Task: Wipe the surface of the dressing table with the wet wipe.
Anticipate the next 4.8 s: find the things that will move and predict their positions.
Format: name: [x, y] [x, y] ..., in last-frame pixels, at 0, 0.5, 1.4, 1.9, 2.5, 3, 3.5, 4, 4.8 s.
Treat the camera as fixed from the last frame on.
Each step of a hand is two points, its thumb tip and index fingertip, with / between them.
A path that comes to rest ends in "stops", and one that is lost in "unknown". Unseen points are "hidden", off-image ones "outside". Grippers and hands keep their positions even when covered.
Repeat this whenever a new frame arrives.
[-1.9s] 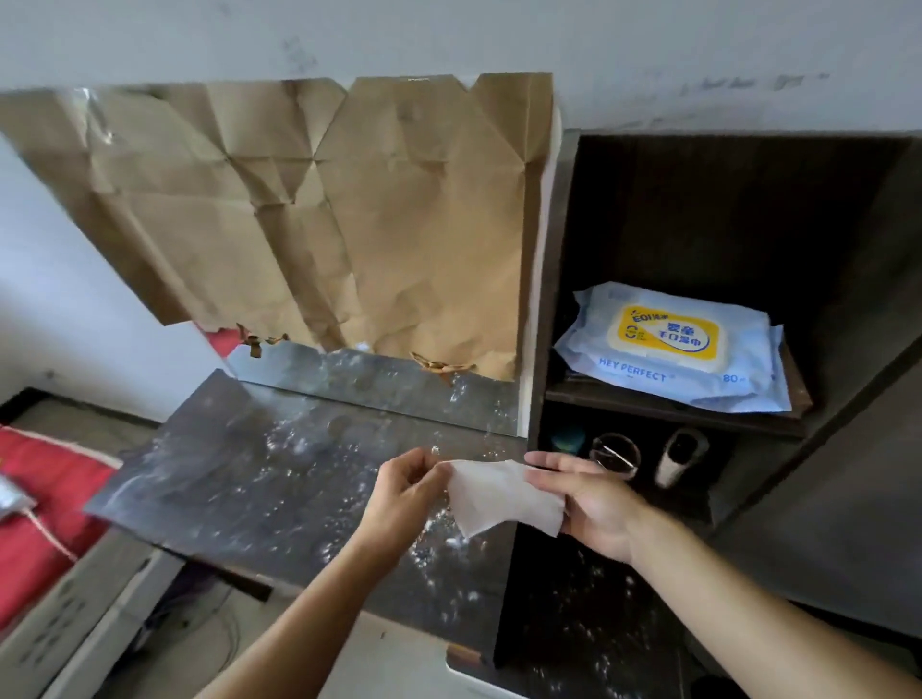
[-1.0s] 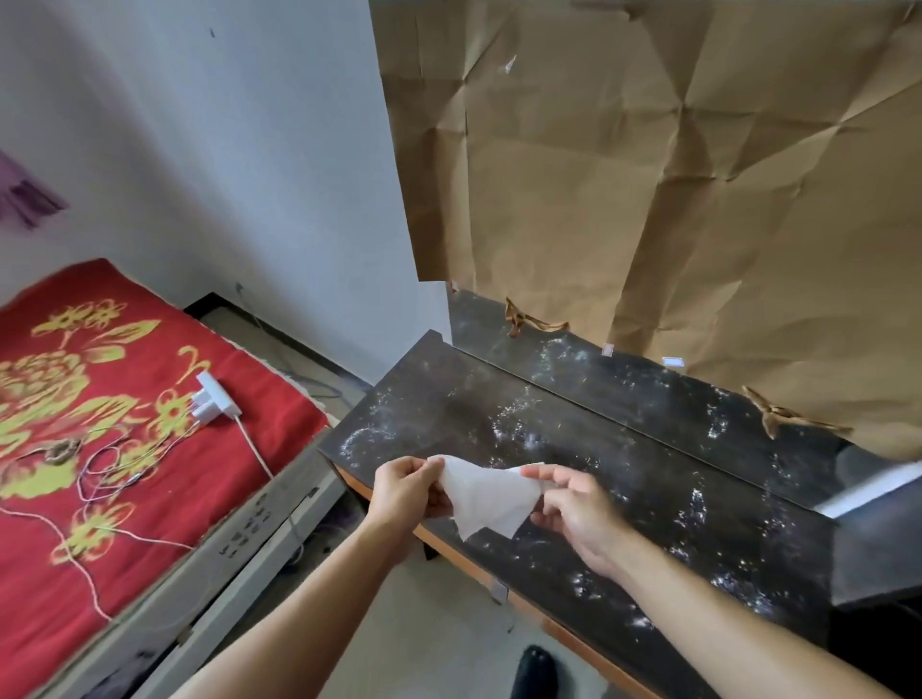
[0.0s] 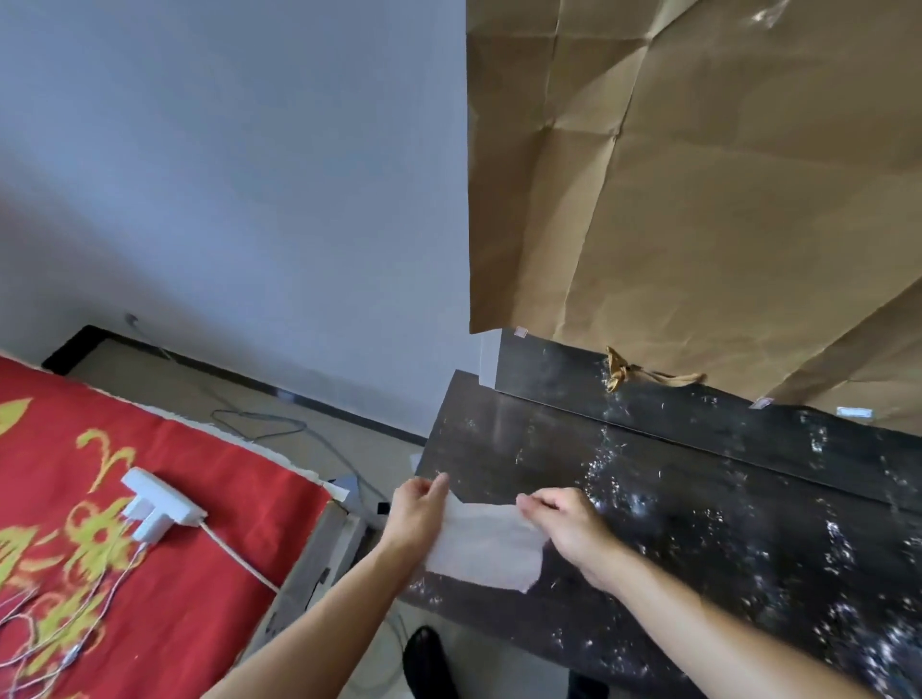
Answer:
white wet wipe: [486, 543] [474, 526] [514, 472] [541, 451] [506, 454] [506, 454] [504, 443] [453, 382] [444, 375]
left hand: [445, 471]/[446, 499] [447, 535]/[450, 511] [476, 468]/[469, 475] [479, 419]/[478, 447] [399, 465]/[401, 481] [489, 456]/[479, 455] [485, 424]/[475, 436] [379, 490]/[380, 501] [370, 529]/[379, 551]
right hand: [517, 498]/[518, 522] [511, 502]/[514, 515] [586, 453]/[576, 468] [610, 428]/[606, 429] [538, 442]/[535, 440] [519, 458]/[525, 456] [523, 454]/[529, 447] [467, 377]/[458, 373] [464, 389]/[446, 378]

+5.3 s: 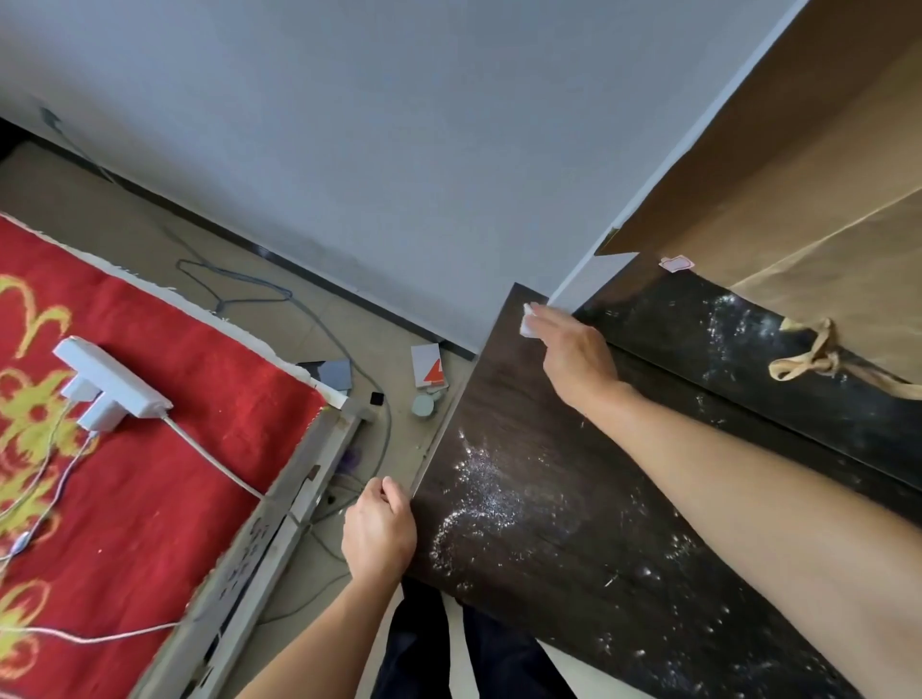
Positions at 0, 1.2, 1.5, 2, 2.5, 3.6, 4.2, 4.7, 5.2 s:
white wet wipe: [529, 321] [558, 422] [476, 380] [602, 380] [548, 586] [477, 575] [468, 546] [495, 452] [538, 461]
left hand: [381, 483]/[395, 509] [381, 486]/[393, 509] [380, 485]/[389, 511] [419, 421]/[417, 458] [493, 353]/[473, 374] [492, 353]/[471, 371] [492, 351]/[474, 370] [503, 349]/[488, 373] [503, 349]/[480, 375]
right hand: [554, 343]/[527, 327] [587, 435]/[559, 429] [503, 394]/[476, 375] [627, 410]/[606, 398] [561, 590]/[552, 610] [487, 579]/[476, 567] [482, 556]/[471, 541] [516, 472]/[500, 437] [560, 476]/[541, 440]

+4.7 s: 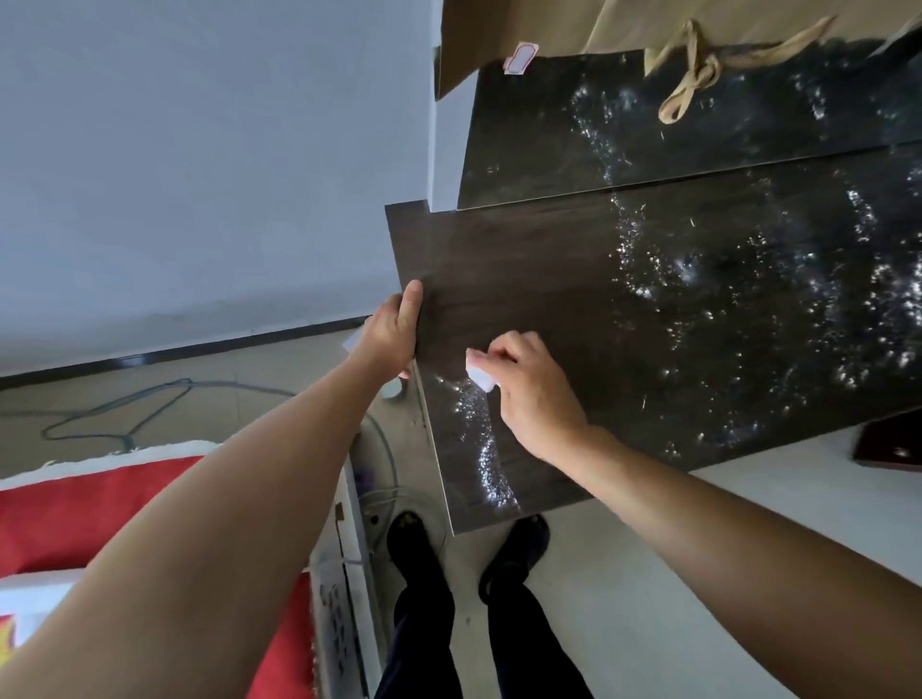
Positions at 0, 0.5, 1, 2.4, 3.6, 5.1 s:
white wet wipe: [480, 372] [522, 350] [498, 441] [680, 336] [599, 227] [694, 538]
left hand: [419, 273]/[423, 310] [419, 275]/[417, 316] [414, 276]/[416, 314] [481, 377]/[459, 334] [489, 362]/[455, 340] [488, 363]/[460, 334]
right hand: [510, 374]/[475, 355] [549, 349]/[511, 331] [526, 435]/[486, 432] [714, 339]/[693, 320] [618, 236]/[608, 241] [723, 537]/[691, 539]

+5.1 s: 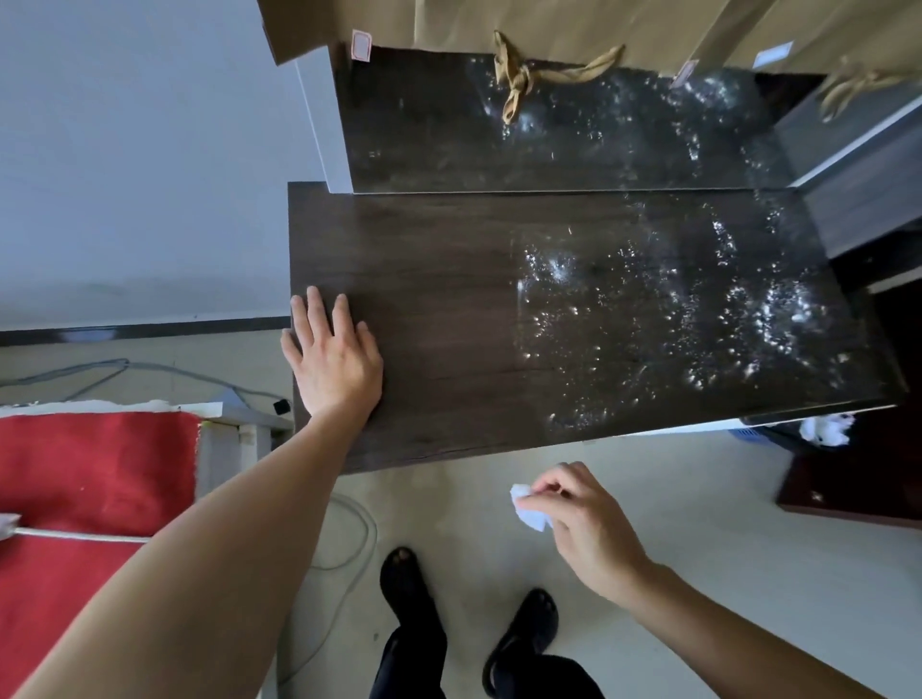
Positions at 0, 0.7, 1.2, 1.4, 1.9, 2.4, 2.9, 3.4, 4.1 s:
white wet wipe: [529, 506] [594, 202] [550, 200] [498, 303] [548, 283] [520, 279] [511, 239] [541, 393] [589, 207]
left hand: [358, 327]/[339, 301] [447, 393]/[425, 366] [449, 388]/[426, 364] [448, 388]/[425, 365] [447, 390]/[426, 365] [448, 389]/[425, 365] [447, 388]/[425, 364] [448, 391]/[427, 366] [488, 387]/[460, 364]
right hand: [556, 508]/[524, 505] [602, 212]/[590, 201] [560, 204]/[545, 205] [524, 300]/[505, 314] [578, 297]/[554, 297] [549, 287]/[526, 286] [544, 251]/[517, 245] [580, 398]/[547, 399] [610, 210]/[593, 197]

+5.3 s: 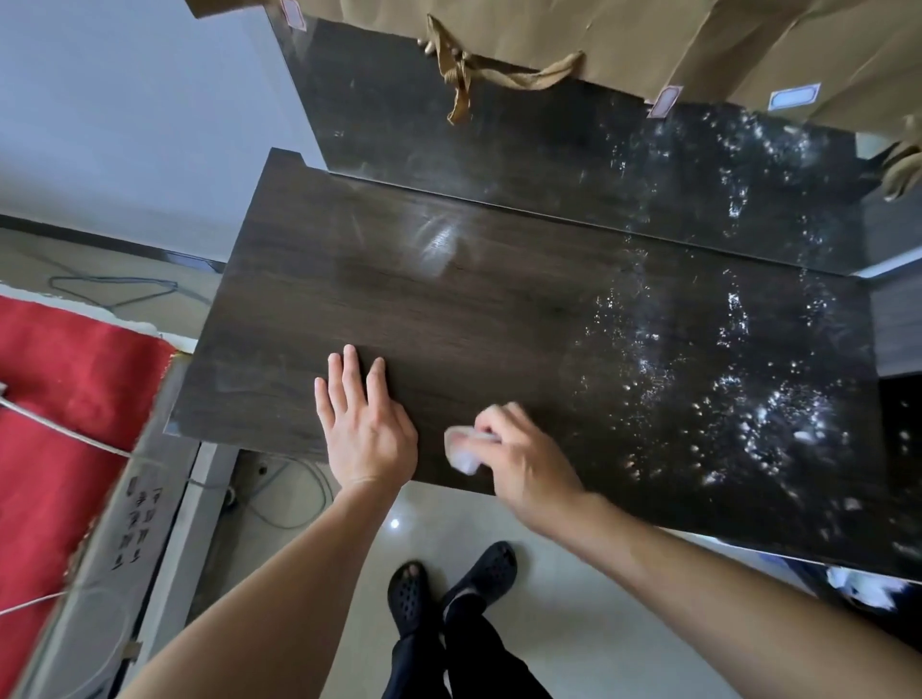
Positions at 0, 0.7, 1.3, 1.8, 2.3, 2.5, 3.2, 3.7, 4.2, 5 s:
white wet wipe: [462, 448] [612, 507] [619, 250] [714, 262] [668, 258] [582, 321] [557, 428] [635, 387] [619, 352] [568, 481]
left hand: [384, 401]/[371, 367] [406, 417]/[398, 385] [448, 418]/[431, 384] stops
right hand: [498, 450]/[471, 452] [639, 509]/[615, 493] [632, 243]/[629, 243] [727, 282]/[710, 270] [689, 269]/[683, 269] [622, 346]/[594, 334] [590, 418]/[566, 428] [668, 407]/[640, 398] [652, 376]/[622, 366] [597, 472]/[569, 482]

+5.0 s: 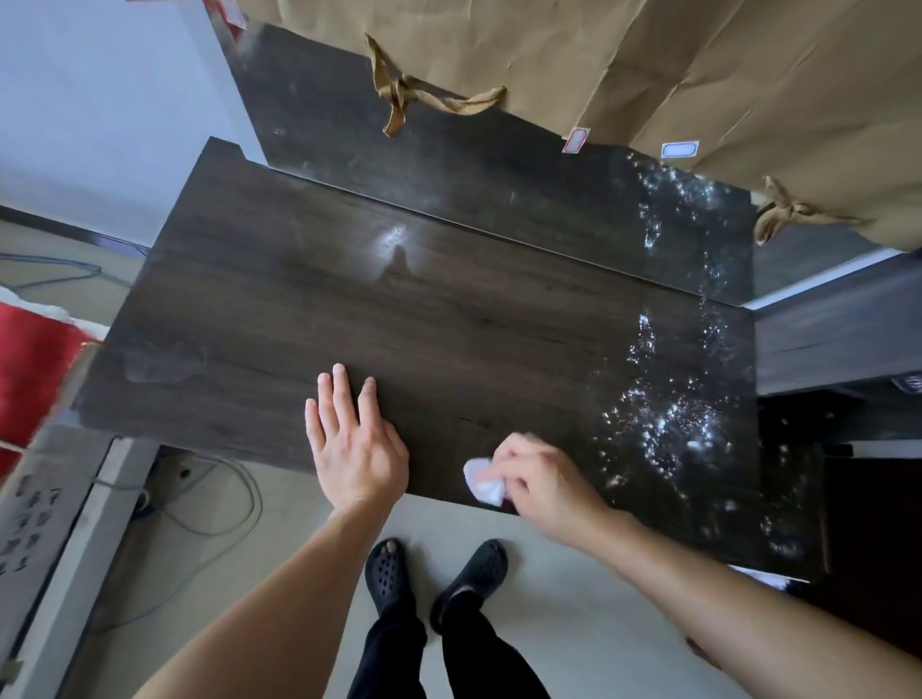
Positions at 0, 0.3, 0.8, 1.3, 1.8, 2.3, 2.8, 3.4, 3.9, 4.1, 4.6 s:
white wet wipe: [484, 481] [458, 408] [631, 497] [677, 307] [675, 305] [667, 326] [637, 358] [653, 330] [589, 445] [636, 309] [571, 461]
left hand: [372, 420]/[360, 388] [373, 422]/[362, 387] [407, 438]/[406, 401] [463, 440]/[451, 406] stops
right hand: [511, 473]/[485, 482] [485, 423]/[460, 414] [649, 501]/[630, 478] [692, 313]/[686, 302] [686, 311]/[682, 301] [687, 332]/[670, 323] [643, 346]/[636, 340] [665, 338]/[658, 330] [608, 443]/[596, 451] [646, 312]/[637, 309] [593, 476]/[575, 473]

